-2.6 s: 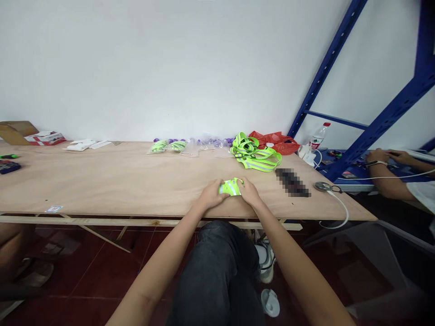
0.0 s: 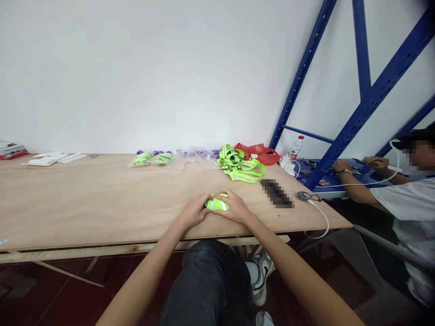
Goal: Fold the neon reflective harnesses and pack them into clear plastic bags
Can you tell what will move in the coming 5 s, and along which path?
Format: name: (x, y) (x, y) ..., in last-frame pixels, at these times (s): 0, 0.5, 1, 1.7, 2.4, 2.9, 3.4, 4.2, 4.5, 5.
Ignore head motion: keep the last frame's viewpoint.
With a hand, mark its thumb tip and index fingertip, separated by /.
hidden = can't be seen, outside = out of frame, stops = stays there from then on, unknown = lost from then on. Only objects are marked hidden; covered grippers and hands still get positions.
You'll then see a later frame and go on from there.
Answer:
folded neon reflective harness: (217, 204) (215, 196) (216, 189) (216, 188) (211, 191) (211, 191) (211, 192) (209, 191) (212, 188) (216, 187)
clear plastic bag: (176, 165) (176, 165) (176, 165) (176, 165) (191, 168) (199, 172) (202, 169) (194, 172) (193, 172) (196, 175)
left hand: (208, 210)/(215, 201) (210, 202)/(215, 189) (175, 179)/(175, 173) (174, 175)/(175, 168) (184, 178)/(191, 171) (192, 179)/(196, 177) (187, 182)/(197, 179) (195, 186)/(202, 179) (200, 185)/(208, 177) (209, 184)/(212, 184)
right hand: (215, 211)/(213, 195) (214, 200)/(213, 188) (214, 192)/(215, 182) (215, 192)/(216, 183) (212, 195)/(211, 185) (213, 197)/(210, 186) (212, 197)/(210, 186) (210, 197)/(207, 185) (213, 192)/(212, 182) (213, 192)/(213, 181)

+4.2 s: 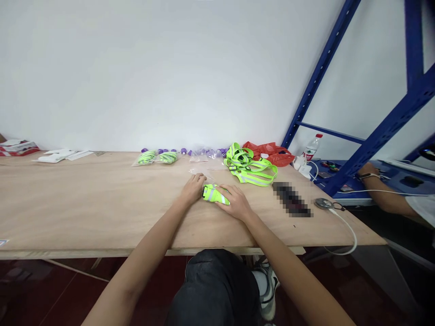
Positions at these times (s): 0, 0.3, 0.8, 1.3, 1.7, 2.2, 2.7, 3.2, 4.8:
folded neon reflective harness: (215, 195) (219, 191) (223, 191) (228, 184) (229, 182) (227, 182) (226, 182) (224, 182) (219, 175)
clear plastic bag: (200, 173) (199, 174) (201, 177) (208, 170) (214, 167) (214, 171) (216, 175) (214, 177) (217, 174)
left hand: (200, 187)/(208, 181) (206, 187)/(214, 179) (215, 187)/(219, 186) (224, 190)/(231, 187) (216, 180)/(214, 188) (224, 175)/(218, 175) (230, 181)/(228, 177) (228, 182)/(224, 181) unknown
right hand: (217, 202)/(213, 187) (220, 196)/(219, 184) (220, 195)/(220, 183) (227, 188)/(229, 175) (229, 186)/(230, 178) (228, 187)/(229, 179) (225, 189)/(235, 174) (224, 190)/(235, 176) (229, 190)/(225, 193)

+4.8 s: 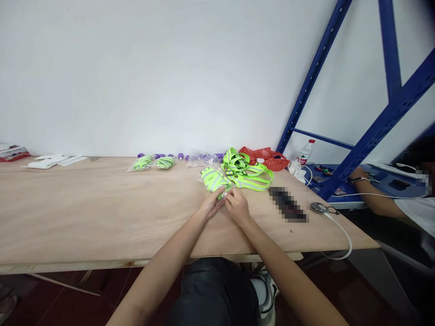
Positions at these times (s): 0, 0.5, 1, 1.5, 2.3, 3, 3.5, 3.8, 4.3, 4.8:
folded neon reflective harness: (215, 180) (212, 180) (209, 179) (221, 180) (217, 188) (221, 183) (224, 179) stops
clear plastic bag: (214, 179) (212, 180) (210, 180) (221, 182) (217, 191) (221, 186) (223, 182) stops
right hand: (226, 196)/(222, 198) (225, 197)/(221, 195) (232, 194)/(228, 193) (227, 192)/(225, 191) (225, 196)/(226, 198) (229, 193)/(230, 195) (230, 192)/(231, 191) (231, 193)/(231, 191) (230, 194)/(231, 190) (232, 190)/(229, 187)

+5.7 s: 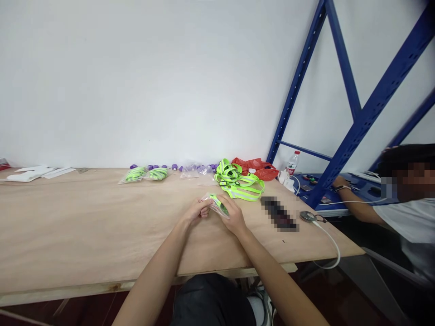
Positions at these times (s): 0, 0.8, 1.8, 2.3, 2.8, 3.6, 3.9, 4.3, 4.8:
folded neon reflective harness: (218, 205) (216, 225) (218, 224) (218, 226) stops
clear plastic bag: (217, 205) (216, 222) (217, 222) (217, 224) (217, 224) stops
left hand: (212, 198)/(205, 207) (215, 198)/(215, 204) (212, 197)/(212, 203) (211, 196)/(213, 201) (213, 198)/(215, 204) stops
right hand: (217, 208)/(214, 195) (219, 202)/(216, 202) (227, 198)/(225, 201) (228, 197)/(226, 202) (227, 198)/(226, 204) (221, 203)/(222, 206) (222, 202)/(223, 205) (225, 202)/(227, 206) (225, 200)/(227, 205)

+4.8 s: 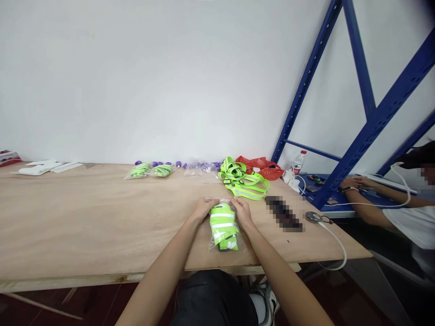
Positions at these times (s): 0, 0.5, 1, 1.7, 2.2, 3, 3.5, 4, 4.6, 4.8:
folded neon reflective harness: (224, 225) (224, 226) (224, 227) (224, 227) (224, 228) (223, 224) (214, 218) (186, 203) (179, 188) (178, 183)
clear plastic bag: (224, 225) (224, 225) (224, 226) (224, 226) (224, 227) (222, 222) (214, 217) (186, 204) (179, 189) (178, 184)
left hand: (221, 200)/(220, 204) (221, 201)/(221, 204) (222, 201)/(221, 204) (222, 201)/(221, 204) (223, 202)/(223, 204) (223, 206)/(225, 207) (214, 202)/(212, 203) (176, 227)/(183, 205) (175, 198)/(183, 193) (175, 193)/(181, 189)
right hand: (230, 198)/(232, 204) (230, 199)/(231, 204) (227, 201)/(229, 204) (226, 202)/(227, 204) (225, 203)/(225, 204) (234, 196)/(229, 199) (237, 192)/(229, 195) (231, 194)/(228, 196) (230, 196)/(227, 198) (228, 197)/(226, 200)

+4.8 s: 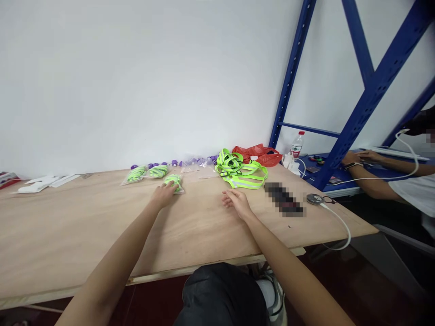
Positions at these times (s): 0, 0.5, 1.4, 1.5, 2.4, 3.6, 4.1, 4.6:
folded neon reflective harness: (173, 183) (169, 176) (163, 176) stops
clear plastic bag: (173, 184) (169, 177) (163, 177) stops
loose neon reflective harness: (245, 174) (245, 174) (245, 174) (245, 174) (246, 175) (249, 115) (196, 122) (189, 184)
left hand: (171, 193)/(178, 188) (179, 186)/(176, 181) (174, 183)/(171, 182) (175, 185)/(172, 182) (178, 200)/(177, 193) (178, 199)/(177, 196) (174, 194)/(178, 189) (177, 199)/(181, 183)
right hand: (224, 191)/(223, 193) (224, 192)/(222, 194) (224, 192)/(223, 194) (224, 191)/(223, 193) (229, 189)/(236, 177) (233, 39)/(228, 57) (183, 27)/(184, 40) (164, 126)/(166, 127)

